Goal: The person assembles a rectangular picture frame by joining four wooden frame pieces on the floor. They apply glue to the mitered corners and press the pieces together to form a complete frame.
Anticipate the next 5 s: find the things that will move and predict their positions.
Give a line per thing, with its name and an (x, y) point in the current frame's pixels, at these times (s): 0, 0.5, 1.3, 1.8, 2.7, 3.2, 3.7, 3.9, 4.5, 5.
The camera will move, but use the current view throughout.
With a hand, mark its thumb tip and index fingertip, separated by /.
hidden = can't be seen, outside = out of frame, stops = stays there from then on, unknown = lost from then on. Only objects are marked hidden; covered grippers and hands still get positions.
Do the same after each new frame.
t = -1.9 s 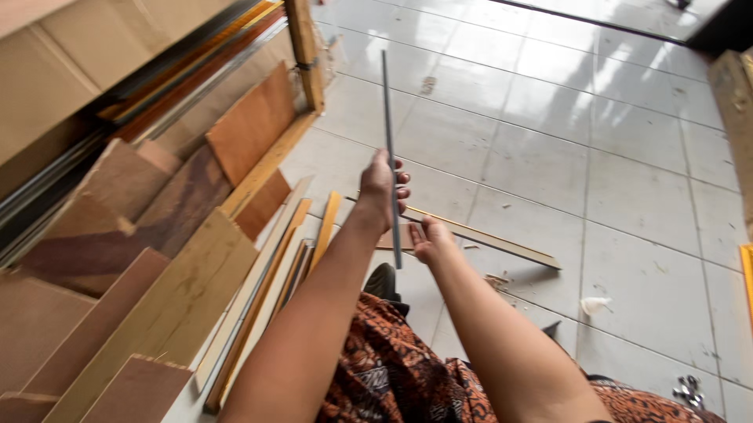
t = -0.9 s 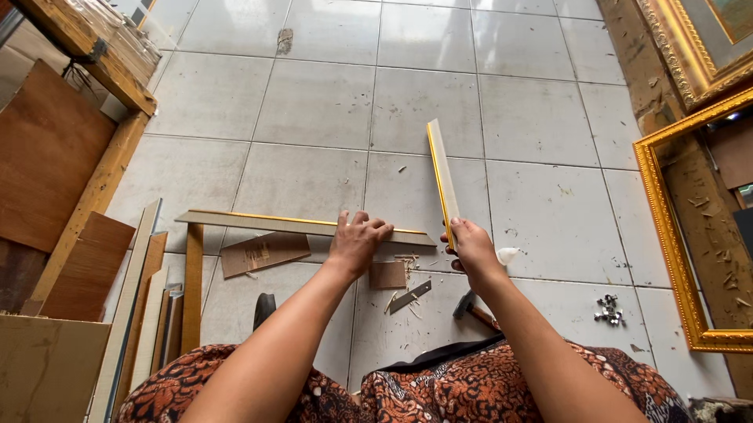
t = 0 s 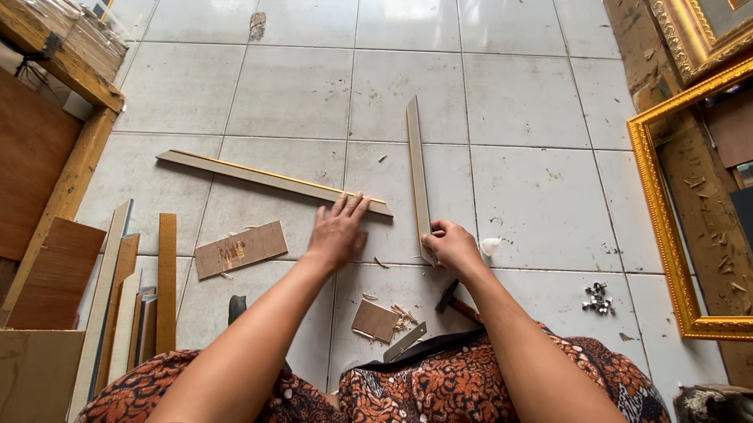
long grey frame piece with gold trim: (274, 182) (281, 219) (272, 223) (272, 223) (270, 220) stops
small white glue bottle: (489, 248) (489, 248) (489, 248) (489, 248) (489, 248) (489, 248) (489, 248) (489, 248) (489, 248) (429, 262)
left hand: (364, 237)/(370, 202) (384, 270)/(378, 255) (382, 268)/(382, 250) (382, 267)/(383, 250) (383, 267)/(383, 250) (386, 268)/(384, 250) (385, 268)/(401, 239) (386, 269)/(400, 257) stops
right hand: (424, 240)/(427, 232) (405, 232)/(416, 226) (400, 246)/(400, 266) (398, 249)/(398, 269) (396, 245)/(398, 267) (397, 246)/(398, 268) (400, 255)/(404, 269) (406, 269)/(399, 275) (508, 272)/(522, 240) (423, 268)/(423, 261)

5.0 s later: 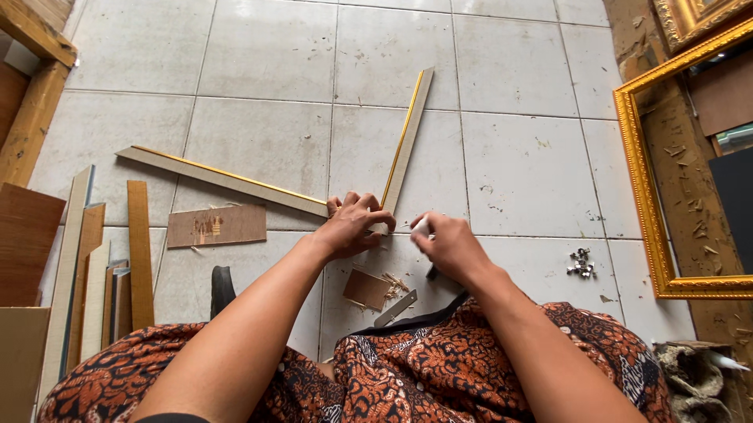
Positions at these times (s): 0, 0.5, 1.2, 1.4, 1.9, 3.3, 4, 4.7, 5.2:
short grey frame piece with gold trim: (407, 148) (406, 147) (406, 146) (406, 145) (406, 145) (406, 146) (407, 148) (416, 153) (418, 179)
long grey frame piece with gold trim: (248, 187) (249, 186) (249, 186) (249, 185) (250, 185) (251, 186) (253, 187) (256, 192) (249, 206)
small white glue bottle: (421, 229) (402, 243) (400, 242) (399, 242) (401, 242) (457, 199) stops
left hand: (378, 238)/(389, 229) (378, 237)/(388, 230) (378, 238)/(387, 230) (378, 238)/(388, 229) (379, 237)/(389, 228) (381, 237)/(388, 229) (367, 237)/(368, 203) (372, 211)/(362, 173) (339, 215)/(320, 218)
right hand: (415, 236)/(414, 229) (398, 256)/(405, 252) (395, 254)/(404, 255) (394, 253)/(402, 255) (393, 258)/(402, 261) (390, 241)/(400, 235) (409, 210)/(399, 227) (393, 193)/(389, 203) (381, 214)/(380, 223)

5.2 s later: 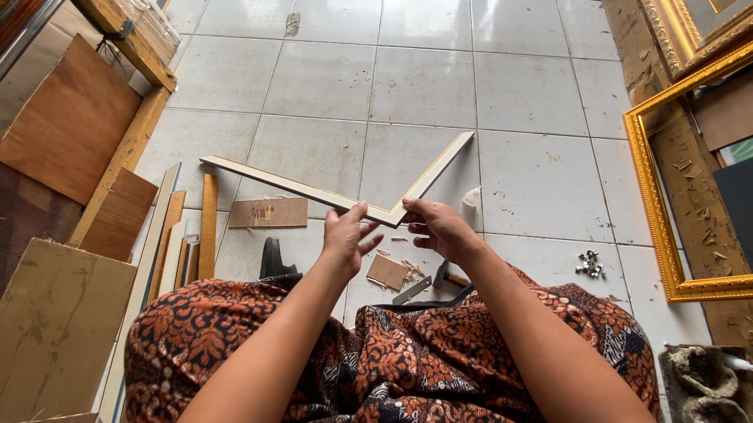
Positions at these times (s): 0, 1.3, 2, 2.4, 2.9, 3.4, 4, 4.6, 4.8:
short grey frame piece with gold trim: (434, 174) (498, 272) (444, 278) (409, 292) (414, 288) stops
long grey frame piece with gold trim: (298, 189) (340, 80) (329, 89) (351, 87) (391, 89) stops
small white glue bottle: (471, 201) (471, 201) (471, 201) (467, 187) (414, 208) (409, 210) stops
left hand: (367, 201)/(351, 207) (389, 209)/(387, 177) (383, 203)/(374, 177) (382, 201)/(378, 182) (375, 203)/(386, 191) (377, 204)/(388, 194) stops
right hand: (402, 201)/(401, 210) (390, 209)/(395, 199) (479, 198)/(498, 174) (455, 186)/(456, 189) (409, 215)/(407, 213) (405, 218)/(403, 215) (402, 216)/(402, 215) stops

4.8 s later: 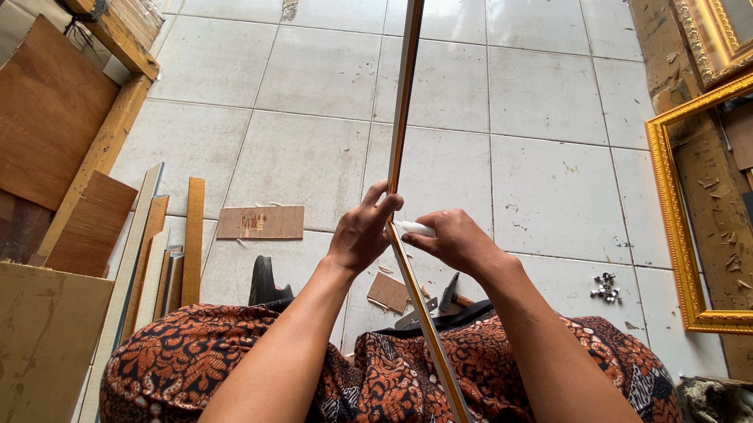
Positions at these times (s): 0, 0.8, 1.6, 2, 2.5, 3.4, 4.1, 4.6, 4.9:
short grey frame piece with gold trim: (424, 318) (424, 318) (437, 316) (432, 316) (383, 317) (364, 303) stops
long grey frame piece with gold trim: (404, 94) (391, 92) (395, 88) (398, 87) (324, 95) (288, 138) (289, 128) stops
small white glue bottle: (416, 229) (427, 222) (430, 209) (430, 212) (436, 209) (443, 209) (442, 213) (443, 213) (452, 204)
left hand: (385, 224)/(395, 210) (392, 232)/(394, 208) (393, 229)/(396, 207) (394, 230)/(397, 209) (405, 231)/(394, 201) (419, 235)/(401, 193) stops
right hand: (407, 237)/(409, 236) (416, 232)/(416, 233) (411, 213)/(409, 217) (403, 214)/(417, 221) (418, 217)/(416, 206) (425, 216)/(431, 224) (424, 224)/(430, 229) (425, 222)/(430, 231) (432, 204)/(437, 219)

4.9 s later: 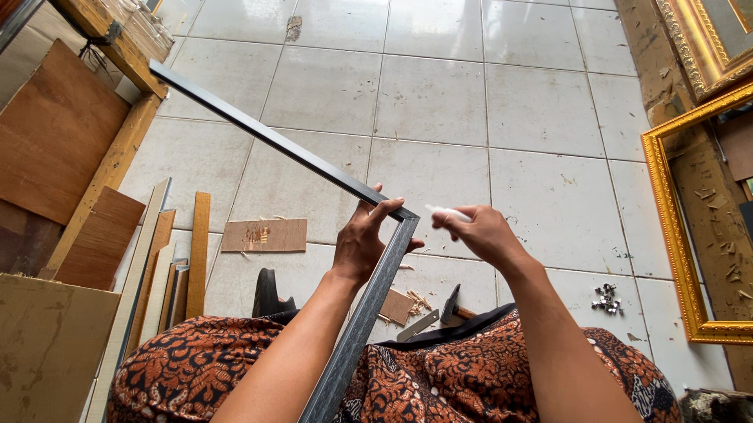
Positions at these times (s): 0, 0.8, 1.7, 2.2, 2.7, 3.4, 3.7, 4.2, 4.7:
short grey frame piece with gold trim: (365, 315) (366, 316) (365, 318) (363, 325) (364, 314) (407, 223) (487, 153) (451, 164) (435, 166)
long grey frame piece with gold trim: (288, 147) (296, 159) (294, 151) (294, 144) (285, 151) (281, 157) (313, 135) (309, 166) (301, 163)
small white glue bottle: (451, 216) (465, 222) stops
small square brown wood piece: (397, 307) (397, 307) (433, 227) (423, 232) (424, 287) stops
left hand: (420, 244)/(401, 203) (417, 250)/(404, 207) (417, 247)/(405, 204) (416, 255)/(407, 209) (412, 244)/(398, 202) (401, 232)/(386, 213) (405, 235)/(386, 221) (374, 206)/(336, 191) (378, 216)/(348, 208)
right hand: (431, 216)/(437, 230) (389, 294)/(404, 271) (434, 205)/(443, 213) (422, 210)/(431, 217) (430, 216)/(418, 237) (433, 215)/(418, 223) (411, 207)/(405, 198) (430, 184)/(415, 206) (361, 297)/(358, 268)

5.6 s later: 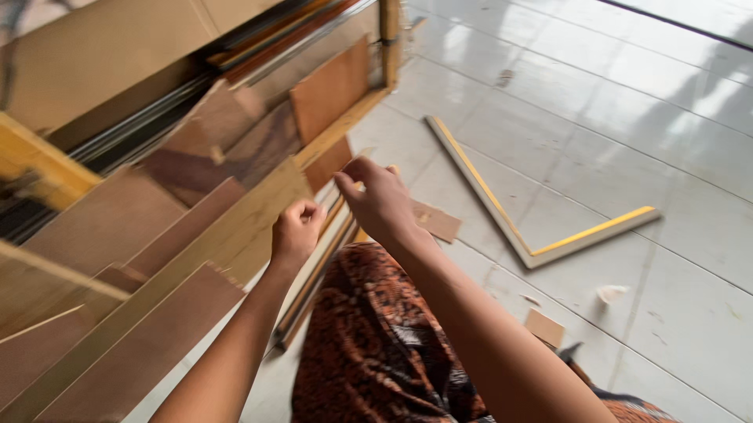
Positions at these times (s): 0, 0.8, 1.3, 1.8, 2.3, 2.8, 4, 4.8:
long grey frame piece with gold trim: hidden (344, 181) (372, 155) (507, 110) (549, 226) (500, 222) (481, 192) (468, 194)
short grey frame piece with gold trim: hidden (302, 278) (322, 247) (485, 101) (545, 196) (558, 193) (536, 226) (605, 243)
left hand: (325, 210)/(320, 214) (310, 224)/(316, 229) (319, 257)/(321, 254) (493, 163)/(462, 127) (492, 218)/(511, 195) (540, 218)/(531, 201) (539, 237)/(542, 228) (513, 277)/(530, 271)
right hand: (333, 175)/(343, 176) (304, 202)/(327, 213) (345, 180)/(358, 181) (449, 147)/(448, 141) (707, 259)/(688, 253) (593, 282)/(576, 267) (546, 258)/(527, 287) (560, 274)/(561, 277)

